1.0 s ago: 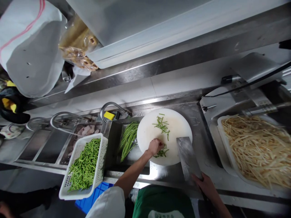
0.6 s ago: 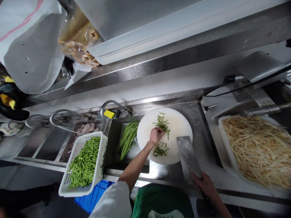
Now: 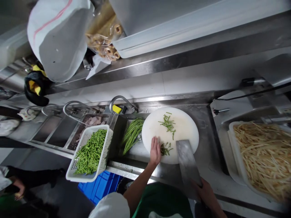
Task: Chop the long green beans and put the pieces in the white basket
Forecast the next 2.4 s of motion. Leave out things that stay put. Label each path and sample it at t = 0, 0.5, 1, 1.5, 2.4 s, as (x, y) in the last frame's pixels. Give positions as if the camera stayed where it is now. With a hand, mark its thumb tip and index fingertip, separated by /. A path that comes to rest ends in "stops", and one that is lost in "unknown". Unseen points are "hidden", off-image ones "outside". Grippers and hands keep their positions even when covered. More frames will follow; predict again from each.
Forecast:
steel cleaver with black handle: (189, 167) (164, 166) (115, 210) (165, 168) (190, 146)
left hand: (160, 146)/(160, 138) (159, 149)/(153, 140) (102, 204)/(99, 198) (121, 166)/(124, 158) (167, 124)/(171, 118)
right hand: (190, 179)/(192, 184) (165, 176)/(165, 173) (122, 213)/(124, 212) (163, 181)/(169, 189) (188, 156)/(190, 164)

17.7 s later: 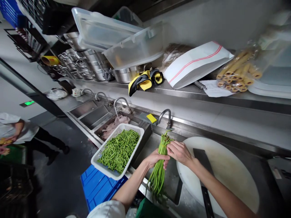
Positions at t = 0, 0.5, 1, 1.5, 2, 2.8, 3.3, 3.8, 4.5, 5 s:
steel cleaver with black handle: (203, 167) (203, 167) (203, 167) (203, 167) (203, 167) (203, 167) (203, 167) (203, 167) (203, 167) (208, 171)
bunch of long green beans: (160, 165) (160, 171) (158, 184) (156, 169) (152, 161) (158, 159) (159, 154) (163, 157) (152, 153) (165, 156)
left hand: (170, 159)/(167, 158) (172, 170)/(168, 169) (167, 188)/(165, 187) (164, 169)/(162, 167) (161, 161)/(158, 156) (169, 160)/(164, 156) (169, 157)/(166, 153) (169, 158)/(170, 153) (159, 147)/(156, 149) (166, 159)/(167, 153)
right hand: (169, 147)/(168, 150) (174, 151)/(173, 155) (200, 136)/(202, 137) (108, 202)/(106, 203) (148, 141)/(146, 138) (158, 139)/(162, 145) (162, 146)/(160, 132) (160, 150)/(160, 144) (186, 159)/(185, 156) (210, 197)/(210, 184)

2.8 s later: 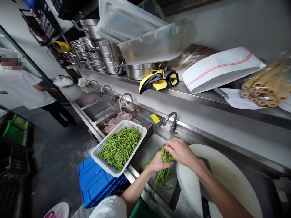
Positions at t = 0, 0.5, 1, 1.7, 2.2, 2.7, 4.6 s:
steel cleaver with black handle: (205, 185) (205, 185) (205, 185) (205, 185) (214, 182) (259, 210) hidden
bunch of long green beans: (164, 165) (166, 160) (170, 163) (158, 157) (165, 160) (192, 171) (195, 154)
left hand: (174, 166)/(169, 161) (175, 164)/(172, 159) (177, 165)/(177, 160) (167, 152)/(162, 153) (169, 164)/(170, 157) (220, 180)/(219, 178) (226, 165)/(225, 154)
right hand: (166, 144)/(170, 150) (171, 152)/(169, 136) (169, 155)/(168, 149) (191, 168)/(190, 164) (211, 210)/(212, 196) outside unknown

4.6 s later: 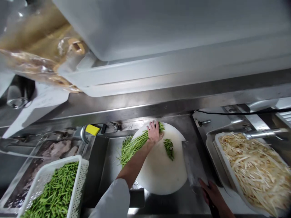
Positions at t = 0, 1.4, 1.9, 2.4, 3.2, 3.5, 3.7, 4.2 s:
steel cleaver with black handle: hidden outside outside (189, 165) (182, 155) (173, 160) (170, 157) (165, 149)
bunch of long green beans: (140, 142) (135, 150) (135, 150) (138, 143) (144, 156) (142, 157) stops
left hand: (162, 133)/(159, 124) outside (108, 188)/(113, 184) (155, 135)/(152, 127) (160, 150)/(157, 145) (160, 150)/(157, 148) (160, 151)/(157, 148) (161, 159)/(152, 145)

